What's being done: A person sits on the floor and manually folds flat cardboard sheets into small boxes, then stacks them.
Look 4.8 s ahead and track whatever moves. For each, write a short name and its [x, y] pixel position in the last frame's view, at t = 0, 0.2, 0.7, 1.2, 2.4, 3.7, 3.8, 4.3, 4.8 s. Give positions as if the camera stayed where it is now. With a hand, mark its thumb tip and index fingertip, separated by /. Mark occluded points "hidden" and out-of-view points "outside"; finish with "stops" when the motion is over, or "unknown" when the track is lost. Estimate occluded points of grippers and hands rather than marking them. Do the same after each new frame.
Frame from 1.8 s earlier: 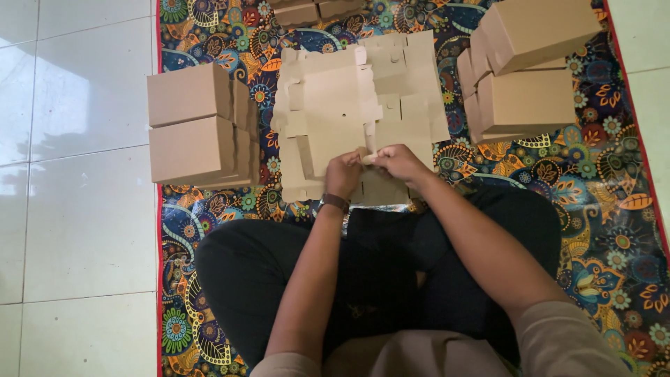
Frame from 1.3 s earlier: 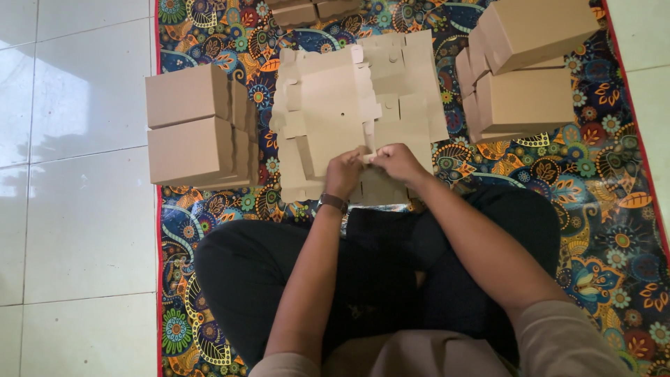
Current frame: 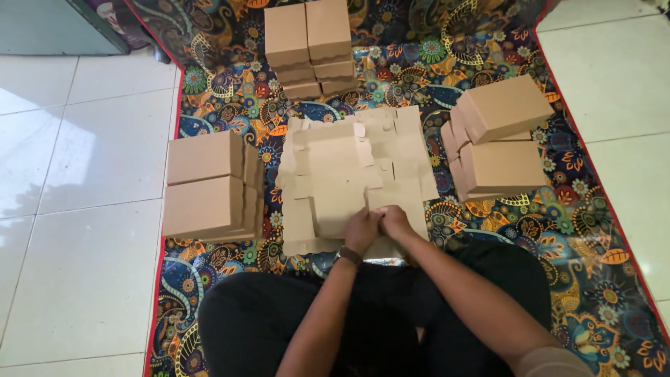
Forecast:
brown cardboard folding box: [337, 180] [339, 177] [342, 175] [340, 175] [397, 173] [400, 203] [402, 210] stops
left hand: [381, 212]/[374, 216] [384, 209]/[379, 215] [376, 201]/[378, 214] [370, 199]/[361, 192] [375, 195]/[370, 183] [365, 204]/[365, 201] [367, 206]/[368, 207] [360, 204]/[354, 194] [361, 204]/[358, 194]
right hand: [377, 217]/[370, 217] [381, 216]/[376, 215] [379, 208]/[374, 217] [379, 217]/[383, 217] [393, 175]/[397, 170] [366, 206]/[374, 201] [367, 206]/[379, 196] [369, 205]/[382, 192] [378, 207]/[386, 190]

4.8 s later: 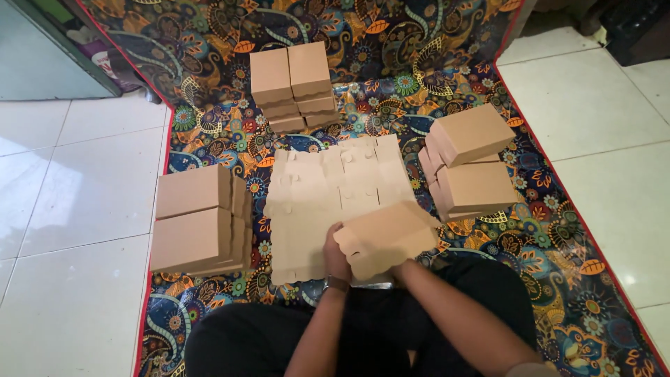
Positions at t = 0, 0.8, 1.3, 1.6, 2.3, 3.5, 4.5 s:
brown cardboard folding box: [384, 239] [351, 228] [333, 224] [323, 226] [313, 217] [327, 222] [329, 223]
left hand: [345, 233]/[341, 223] [340, 249]/[336, 249] [347, 219]/[346, 227] [337, 229]/[315, 210] [339, 223]/[330, 209] [346, 236]/[347, 227] [356, 238]/[355, 232]
right hand: [362, 235]/[369, 217] [371, 215]/[387, 203] [350, 244]/[358, 219] [337, 278]/[335, 238] [356, 245]/[351, 222] [358, 232]/[362, 241] [357, 234]/[358, 234]

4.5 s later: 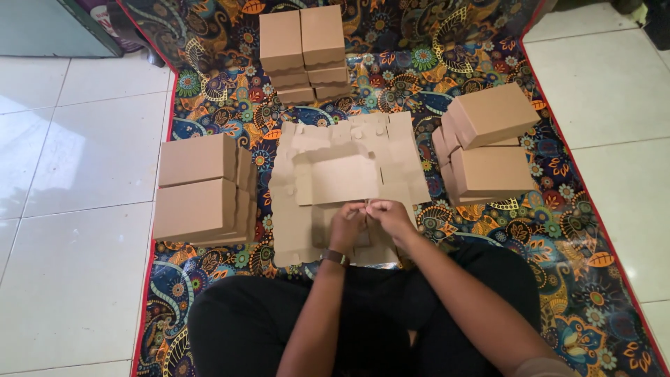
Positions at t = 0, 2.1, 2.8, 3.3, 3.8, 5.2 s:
brown cardboard folding box: [337, 196] [342, 207] [358, 192] [359, 192] [354, 190] [353, 192]
left hand: [363, 211]/[363, 206] [364, 220]/[363, 224] [341, 212]/[321, 208] [333, 215]/[331, 206] [331, 211]/[333, 215] [342, 213]/[331, 212]
right hand: [366, 207]/[366, 207] [375, 218]/[376, 228] [390, 204]/[387, 220] [385, 204]/[385, 213] [384, 206]/[386, 210] [379, 213]/[385, 209]

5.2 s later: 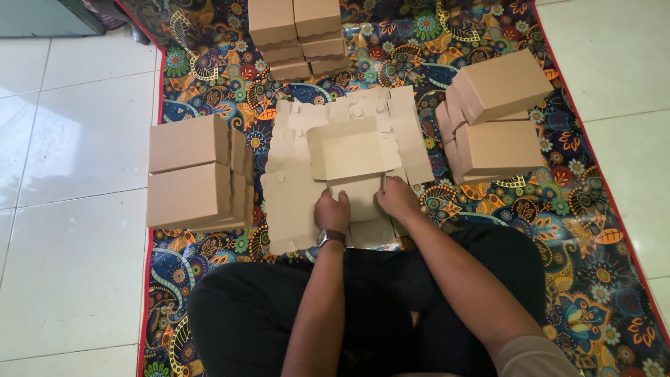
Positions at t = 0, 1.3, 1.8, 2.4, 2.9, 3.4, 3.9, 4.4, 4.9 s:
brown cardboard folding box: [354, 171] [395, 195] [412, 197] [391, 202] [387, 203] stops
left hand: [343, 193]/[331, 192] [363, 178]/[364, 174] [382, 182]/[386, 178] [372, 175]/[371, 168] [357, 171]/[360, 172] [359, 171]/[359, 177] [363, 171]/[364, 176] stops
right hand: [381, 192]/[387, 188] [369, 161]/[371, 164] [394, 144]/[399, 166] [379, 174]/[380, 171] [371, 175]/[368, 173] stops

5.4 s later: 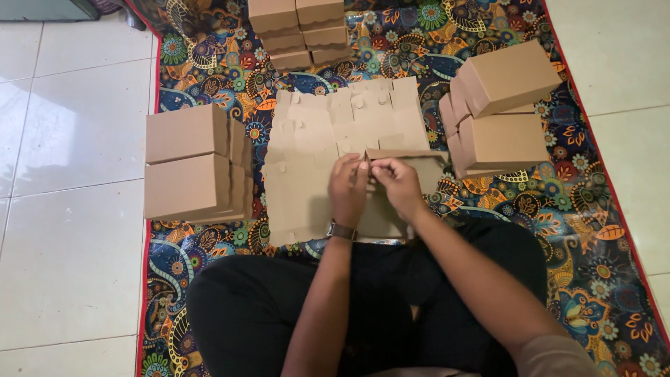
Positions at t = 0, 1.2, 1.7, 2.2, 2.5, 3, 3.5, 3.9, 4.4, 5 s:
brown cardboard folding box: [389, 194] [396, 188] [361, 188] [353, 177] [350, 180] [350, 180] [352, 177] [349, 180] [350, 176] [358, 174]
left hand: [367, 165]/[366, 166] [360, 165]/[356, 152] [324, 162]/[312, 151] [380, 168]/[374, 165] [365, 163]/[364, 167] [367, 164]/[371, 171] [369, 166]/[370, 165] [369, 167]/[372, 166] [370, 167]/[372, 162] [376, 168]/[372, 155]
right hand: [369, 170]/[370, 165] [366, 173]/[368, 172] [394, 162]/[402, 143] [384, 163]/[387, 154] [374, 164]/[376, 159] [374, 165]/[373, 163] [376, 161]/[375, 161] [372, 161]/[374, 155] [374, 164]/[375, 160] [379, 165]/[383, 146]

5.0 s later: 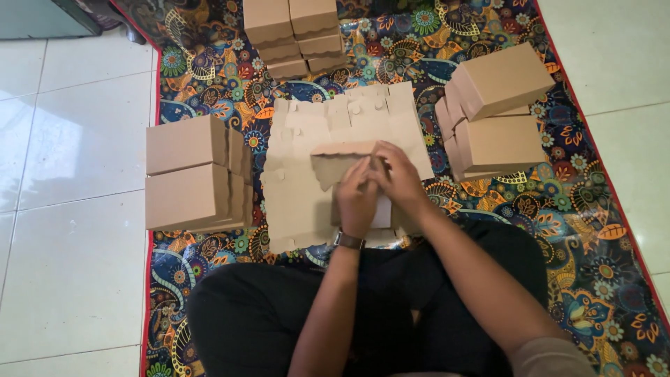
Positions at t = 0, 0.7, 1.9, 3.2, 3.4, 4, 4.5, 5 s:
brown cardboard folding box: [354, 180] [364, 174] [363, 185] [361, 178] [362, 179] [358, 171] [353, 163] [363, 162]
left hand: [371, 173]/[367, 160] [332, 182]/[331, 164] [320, 183]/[333, 167] [353, 193]/[333, 166] [352, 190]/[331, 165] [351, 182]/[325, 161] [348, 180]/[329, 159] [355, 181]/[337, 157]
right hand: [375, 170]/[378, 151] [389, 177]/[393, 143] [405, 174]/[388, 157] [378, 178]/[389, 175] [383, 175]/[395, 174] [384, 169]/[391, 176] [377, 179]/[381, 158] [373, 175]/[381, 157]

